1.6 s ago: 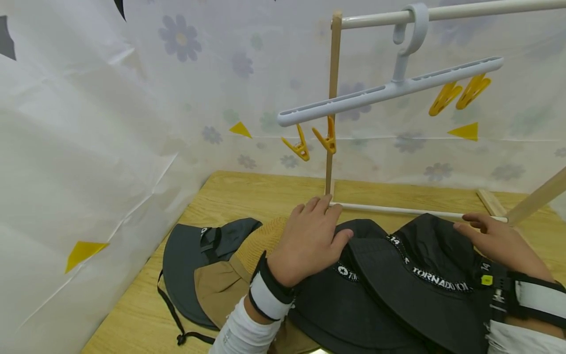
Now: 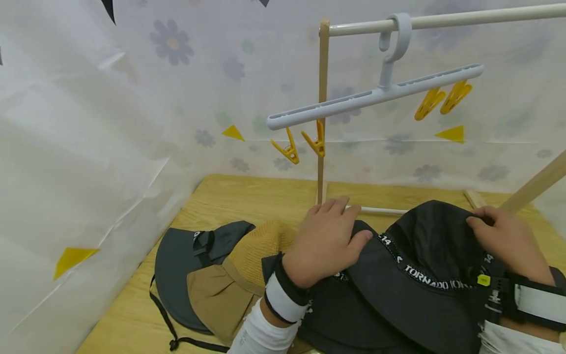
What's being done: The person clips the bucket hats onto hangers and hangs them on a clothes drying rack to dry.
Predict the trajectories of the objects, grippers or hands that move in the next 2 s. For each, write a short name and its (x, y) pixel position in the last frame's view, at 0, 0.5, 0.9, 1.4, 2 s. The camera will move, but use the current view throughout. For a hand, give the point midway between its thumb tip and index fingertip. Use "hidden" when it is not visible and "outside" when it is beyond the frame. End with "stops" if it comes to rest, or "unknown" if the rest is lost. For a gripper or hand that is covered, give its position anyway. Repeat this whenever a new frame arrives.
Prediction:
left hand: (367, 220) (394, 224) (400, 216) (413, 207) (417, 211)
right hand: (475, 216) (492, 205) (494, 202) (480, 212) (480, 216)

